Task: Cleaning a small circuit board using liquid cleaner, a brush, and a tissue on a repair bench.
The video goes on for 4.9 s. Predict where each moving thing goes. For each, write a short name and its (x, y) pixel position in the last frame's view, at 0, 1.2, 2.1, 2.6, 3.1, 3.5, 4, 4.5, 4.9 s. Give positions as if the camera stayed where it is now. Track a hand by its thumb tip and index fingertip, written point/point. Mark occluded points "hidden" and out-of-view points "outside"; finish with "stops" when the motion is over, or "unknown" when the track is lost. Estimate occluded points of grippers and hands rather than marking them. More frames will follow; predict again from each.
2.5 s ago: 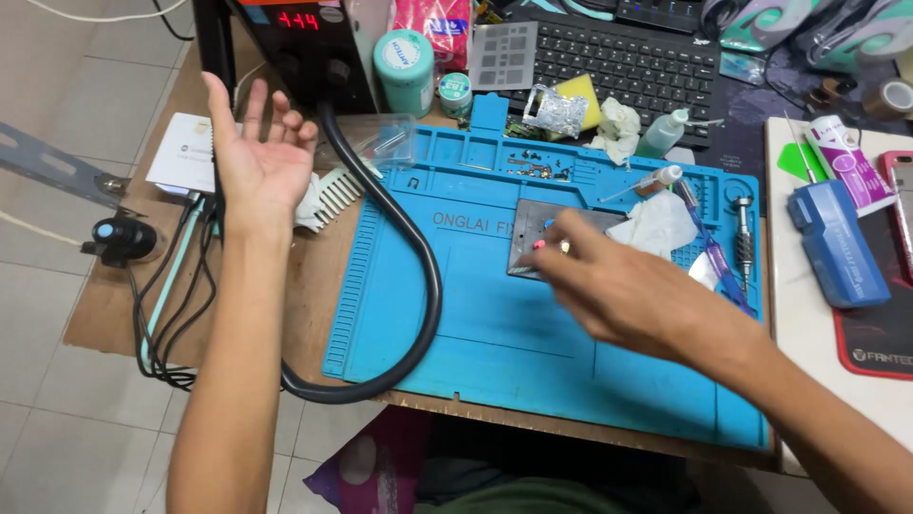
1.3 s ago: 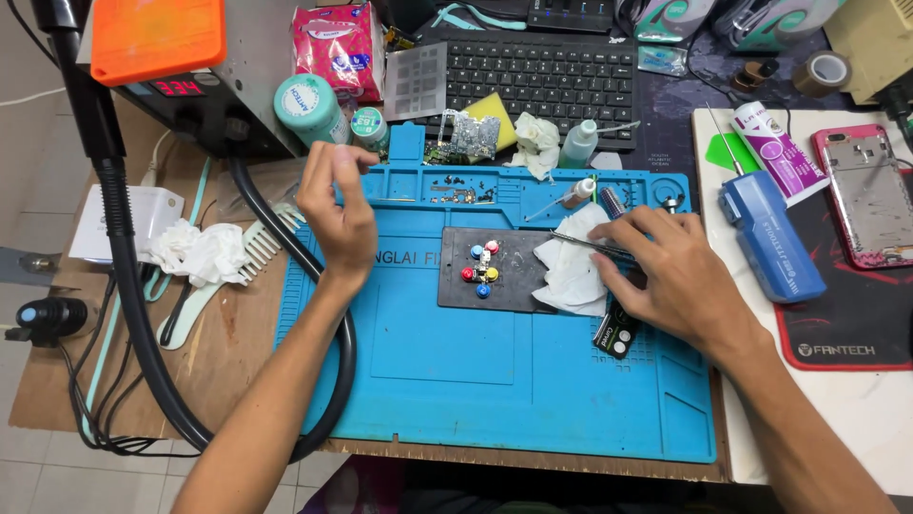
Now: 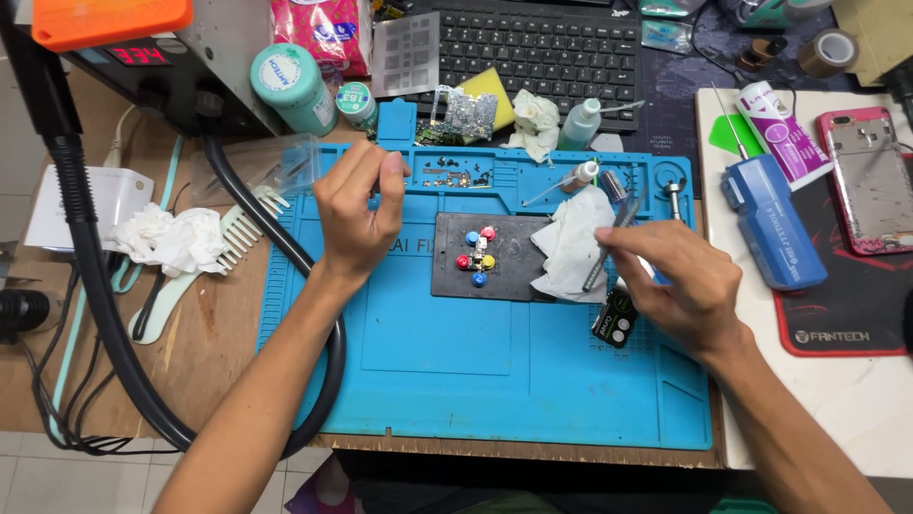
white tissue sheet: (573, 248) (618, 214) (614, 240) (720, 200) (642, 272) stops
green-handled craft knife: hidden hidden (609, 211) (839, 169) (766, 164) (581, 262) (519, 299) (518, 297) (547, 284)
yellow magnetic pin: (488, 261) (488, 261) (488, 261) (488, 261) (488, 261) (488, 261) (488, 261) (495, 255) (509, 243)
metal tweezers: (611, 246) hidden hidden (647, 203) stops
left hand: (393, 157)/(403, 185) (474, 215)/(462, 216) (455, 195)/(444, 204) (458, 201)/(445, 199) (461, 203)/(445, 201) (452, 219)/(444, 212) (455, 277)/(451, 217) (452, 314)/(451, 215) (456, 315)/(453, 216)
right hand: (607, 249)/(608, 237) (632, 200)/(648, 201) (607, 224)/(610, 221) (821, 146)/(827, 149) (738, 168)/(727, 143) (563, 274)/(559, 229) (524, 310)/(522, 304) (517, 304)/(516, 297) (539, 290)/(538, 279)

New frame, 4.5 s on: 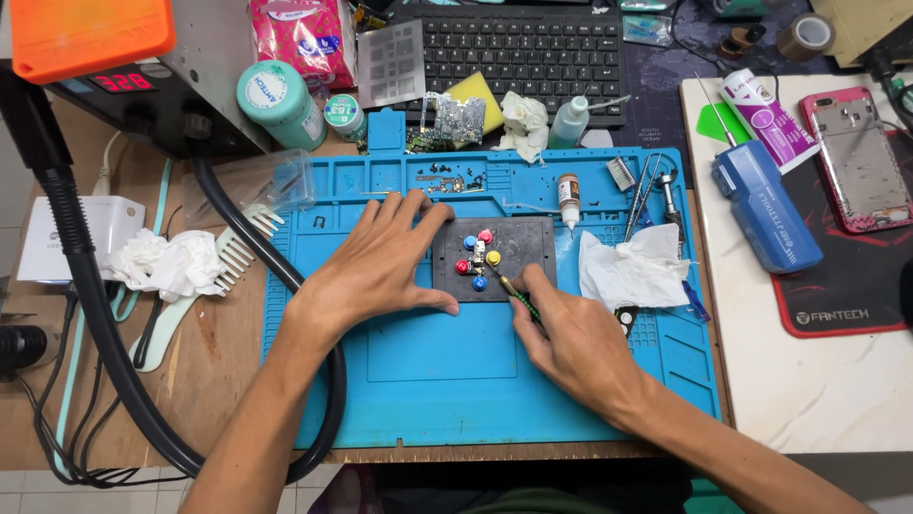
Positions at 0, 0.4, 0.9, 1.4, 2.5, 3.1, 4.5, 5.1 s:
green-handled craft knife: (519, 297) (541, 282) (523, 287) (519, 278) (538, 289) (585, 288) (634, 285) (675, 228)
small circuit board: (478, 257) (478, 257) (478, 257) (478, 257) (475, 257) (507, 265) (519, 277) (507, 273)
yellow magnetic pin: (494, 257) (507, 244) stops
left hand: (455, 318)/(447, 220) (459, 319)/(449, 220) (447, 310)/(446, 221) (452, 315)/(448, 226) (459, 260)/(464, 228) (460, 247)/(469, 238) (485, 306)/(500, 219) (476, 301)/(484, 220)
right hand: (519, 304)/(517, 297) (539, 288)/(538, 278) (524, 290)/(522, 287) (521, 281)/(520, 284) (529, 292)/(519, 282) (561, 292)/(551, 283) (583, 274)/(576, 271) (622, 223)/(619, 212)

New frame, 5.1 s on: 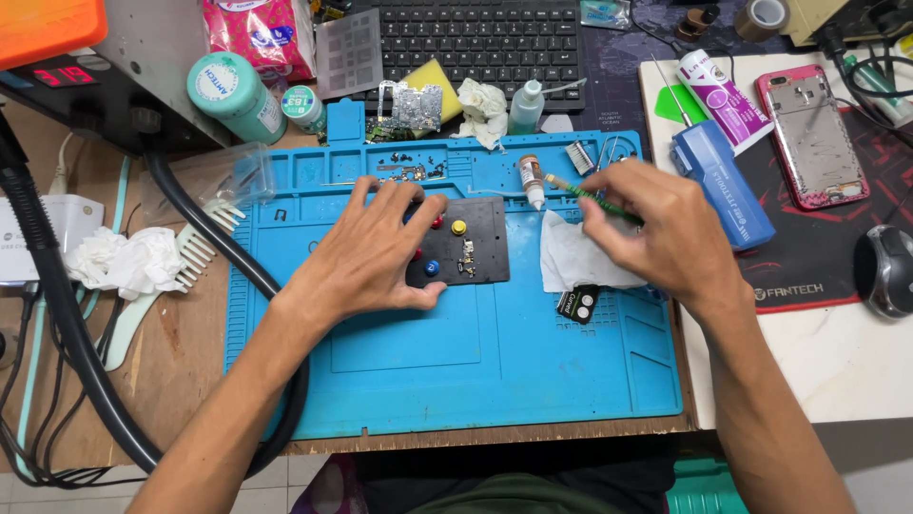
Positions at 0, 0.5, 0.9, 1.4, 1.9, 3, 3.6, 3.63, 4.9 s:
white tissue sheet: (582, 254) (582, 254) (582, 254) (690, 192) (693, 121) stops
green-handled craft knife: (592, 198) (644, 166) (646, 163) (648, 158) stops
purple toothbrush: (583, 163) (583, 163) (583, 163) (583, 163) (670, 231) (693, 137) (551, 214) (549, 212) (627, 130)
clear squeeze bottle of cleaner: (525, 109) (525, 109) (525, 109) (525, 109) (525, 109) (523, 108) (442, 148) (443, 149) (464, 159)
left hand: (439, 288)/(444, 207) (454, 296)/(472, 216) (544, 314)/(561, 275) (576, 284)/(586, 265) (547, 276)/(542, 271) (535, 119)/(520, 92) (462, 161)/(440, 131) (464, 162)/(442, 132) (488, 173)/(476, 123)
right hand: (577, 205)/(575, 194) (640, 193)/(648, 174) (616, 206)/(624, 199) (715, 191)/(719, 178) (614, 233)/(625, 230) (635, 183)/(615, 181) (551, 214)/(527, 199) (551, 210)/(529, 197) (597, 174)/(574, 186)

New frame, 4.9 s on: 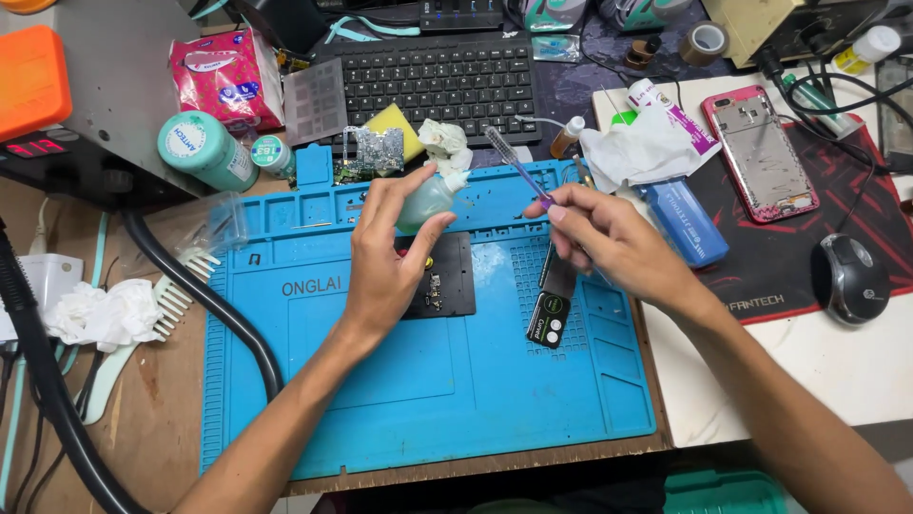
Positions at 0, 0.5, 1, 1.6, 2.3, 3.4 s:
purple toothbrush: (539, 191) (535, 225) (533, 231) (532, 232) (540, 220) (557, 235)
clear squeeze bottle of cleaner: (425, 201) (427, 194) (430, 201) (429, 201) (416, 200) (489, 203)
left hand: (448, 214)/(433, 167) (438, 206)/(428, 168) (439, 212)/(436, 175) (434, 213)/(435, 179) (439, 211)/(413, 180) (503, 222)/(484, 165)
right hand: (553, 208)/(534, 219) (546, 234)/(525, 248) (543, 242)/(518, 254) (541, 244)/(516, 256) (547, 230)/(531, 239) (553, 247)/(552, 224)

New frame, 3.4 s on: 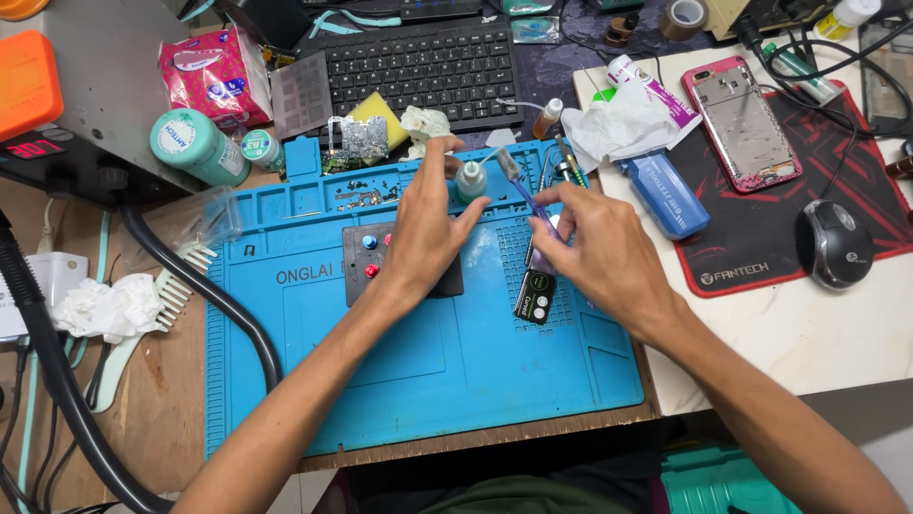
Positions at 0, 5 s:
purple toothbrush: (538, 211) (506, 301)
left hand: (485, 202)/(463, 146) (501, 292)/(514, 310)

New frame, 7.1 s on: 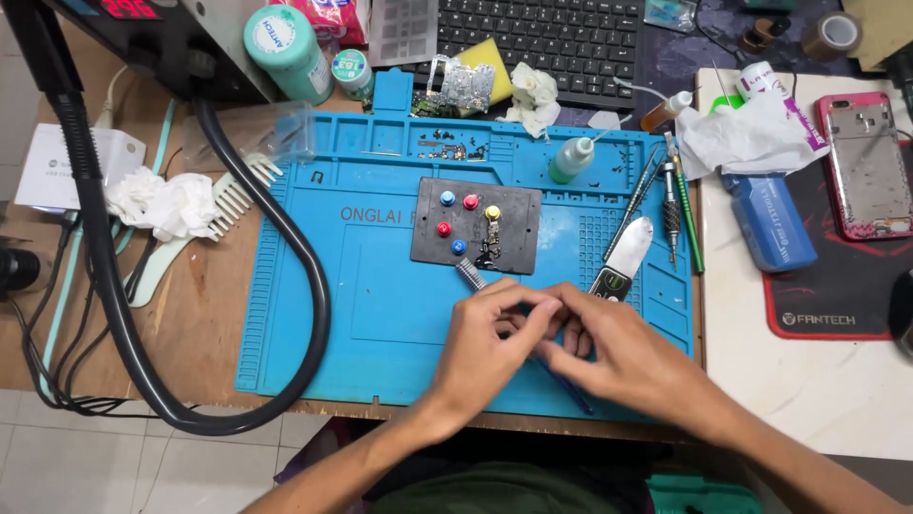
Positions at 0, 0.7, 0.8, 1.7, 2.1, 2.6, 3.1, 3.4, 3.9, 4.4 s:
purple toothbrush: (528, 338) (574, 262) (575, 249) (578, 252) (583, 245) (581, 253) (577, 248) (598, 241) (602, 251) (600, 239)
small circuit board: (491, 244) (491, 244) (491, 244) (504, 247) (506, 245) (506, 247) (506, 245) (514, 249) (509, 245) (522, 240)
left hand: (551, 312)/(559, 312) (505, 312)/(497, 303) (504, 301)/(498, 291) (521, 298)/(510, 256) (514, 296)/(509, 256) (512, 296)/(510, 256) (512, 293)/(508, 264) (514, 291)/(496, 256) (526, 295)/(502, 244) (531, 292)/(523, 250)
right hand: (540, 350)/(530, 323) (584, 273)/(566, 249) (583, 262)/(558, 240) (593, 271)/(563, 248) (603, 267)/(570, 241) (607, 269)/(569, 240) (604, 257)/(574, 258) (621, 264)/(589, 238) (620, 274)/(587, 249) (622, 261)/(589, 233)

